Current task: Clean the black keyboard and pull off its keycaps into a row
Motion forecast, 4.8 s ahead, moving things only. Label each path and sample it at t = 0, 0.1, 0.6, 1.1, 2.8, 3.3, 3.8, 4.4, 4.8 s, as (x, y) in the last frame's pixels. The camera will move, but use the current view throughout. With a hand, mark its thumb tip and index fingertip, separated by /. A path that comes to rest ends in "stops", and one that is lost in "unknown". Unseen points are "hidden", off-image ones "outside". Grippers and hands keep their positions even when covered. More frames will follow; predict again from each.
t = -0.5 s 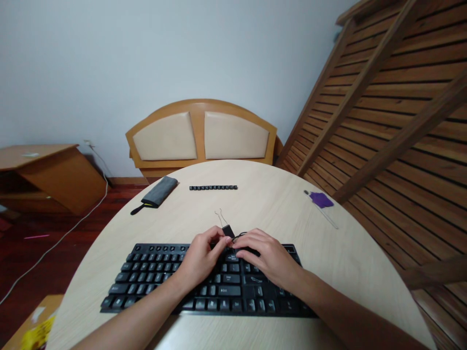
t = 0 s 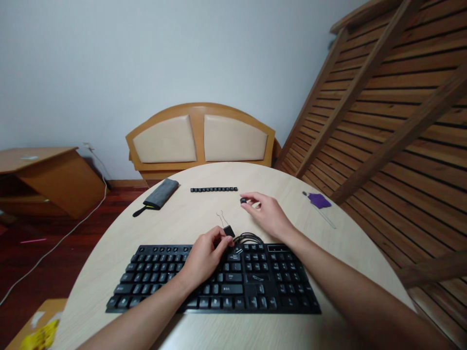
black keyboard: (215, 277) (215, 277) (215, 277) (215, 277) (215, 277) (215, 277) (215, 277) (215, 277) (204, 282)
black keycap: (243, 200) (240, 183) (242, 179) (242, 188) stops
right hand: (243, 204)/(239, 196) (239, 188)/(236, 182) (241, 183)/(240, 180) (242, 190)/(240, 187) (240, 191)/(238, 187) (240, 191)/(238, 186) (237, 179)/(235, 174) (254, 261)/(245, 247) (244, 262)/(237, 250)

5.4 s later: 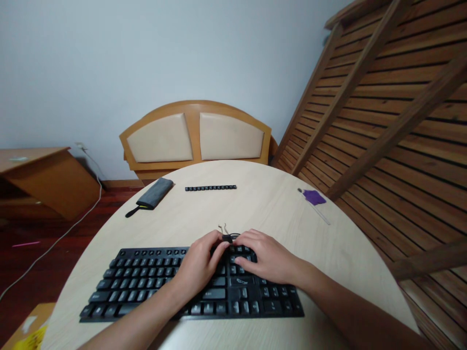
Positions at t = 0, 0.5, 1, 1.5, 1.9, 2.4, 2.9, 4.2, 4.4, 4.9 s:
black binder clip: (227, 238) (221, 231) stops
black keycap: hidden hidden hidden (233, 247) (233, 245) (256, 217) (251, 197) (239, 184) stops
right hand: (236, 260)/(231, 249) (234, 253)/(230, 246) (236, 254)/(230, 244) (233, 252)/(232, 246) (234, 251)/(232, 248) (256, 221)/(252, 216) (254, 199)/(248, 197) (241, 188)/(237, 186) (241, 188)/(237, 186) (242, 190)/(240, 183)

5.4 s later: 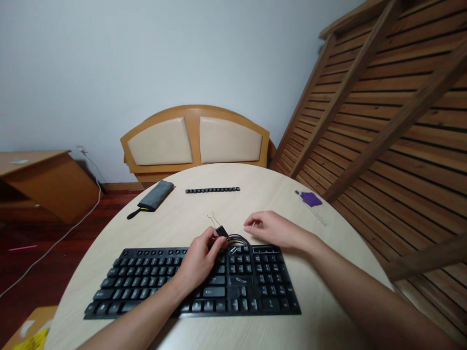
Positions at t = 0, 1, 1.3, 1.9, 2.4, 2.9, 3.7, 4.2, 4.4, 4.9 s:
black binder clip: (221, 231) (226, 235) (226, 234) (226, 237) (230, 240) (228, 239) (226, 236) stops
black keycap: hidden hidden hidden hidden hidden hidden (237, 250) (236, 251) (236, 252) (249, 230)
left hand: (225, 237)/(224, 246) (228, 240)/(231, 246) (229, 240)/(230, 248) (230, 243)/(228, 251) (231, 246)/(232, 251) (230, 243)/(229, 251) stops
right hand: (245, 228)/(244, 228) (238, 256)/(235, 252) (241, 253)/(234, 251) (241, 253)/(235, 252) (241, 253)/(235, 251) (239, 254)/(235, 252) (239, 259)/(234, 250) (237, 262)/(232, 256) (238, 264)/(232, 257) (248, 234)/(246, 230)

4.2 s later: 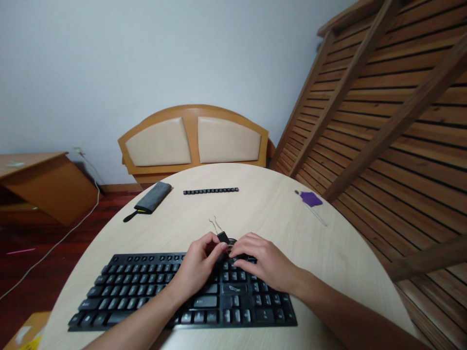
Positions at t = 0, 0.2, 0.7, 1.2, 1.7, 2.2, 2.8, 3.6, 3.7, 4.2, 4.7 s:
black keyboard: (189, 289) (189, 289) (189, 289) (189, 289) (189, 289) (189, 289) (189, 289) (189, 289) (189, 289) (188, 288) (180, 291)
black keycap: (233, 255) (233, 255) (247, 232) (256, 219) (251, 192) (242, 188) stops
right hand: (235, 265)/(229, 259) (235, 267)/(230, 261) (246, 236)/(244, 232) (258, 222)/(255, 218) (251, 195)/(250, 193) (242, 190)/(241, 187) (241, 191)/(241, 187) (249, 210)/(250, 198) (249, 219)/(249, 214) (242, 280)/(235, 249) (234, 282)/(229, 252)

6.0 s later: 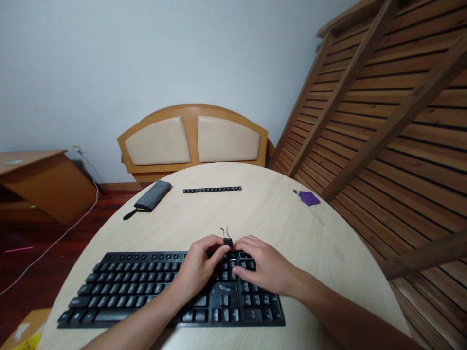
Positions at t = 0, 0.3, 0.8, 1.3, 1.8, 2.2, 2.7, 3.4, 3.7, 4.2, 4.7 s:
black keycap: hidden hidden hidden (232, 251) (233, 253) (232, 254) (249, 216) (246, 187) stops
right hand: (235, 269)/(232, 257) (236, 261)/(231, 254) (236, 256)/(233, 254) (235, 255)/(232, 253) (235, 259)/(231, 247) (232, 260)/(229, 256) (249, 220)/(246, 213) (248, 190)/(245, 187) (247, 190)/(244, 186) (246, 190)/(243, 186) (246, 198)/(248, 184)

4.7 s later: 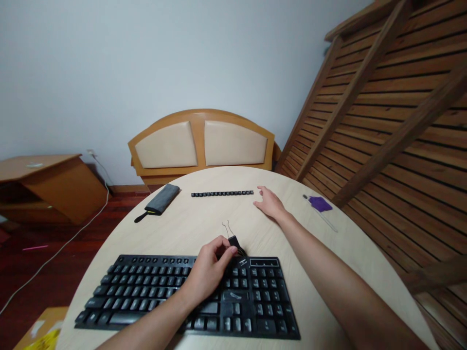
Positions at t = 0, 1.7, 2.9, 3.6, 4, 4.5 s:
black keyboard: (192, 294) (281, 270) (284, 280) (287, 273) stops
black binder clip: (233, 240) (198, 215) (192, 232) (200, 234) (205, 232) (206, 232)
left hand: (236, 247)/(233, 256) (202, 221)/(198, 224) (197, 240)/(195, 241) (201, 240)/(198, 240) (198, 261)/(202, 244) (199, 260)/(202, 249)
right hand: (254, 203)/(256, 189) (312, 230)/(304, 230) (218, 242)/(215, 237) (201, 244)/(205, 247) (202, 243)/(201, 231) (200, 238)/(203, 239)

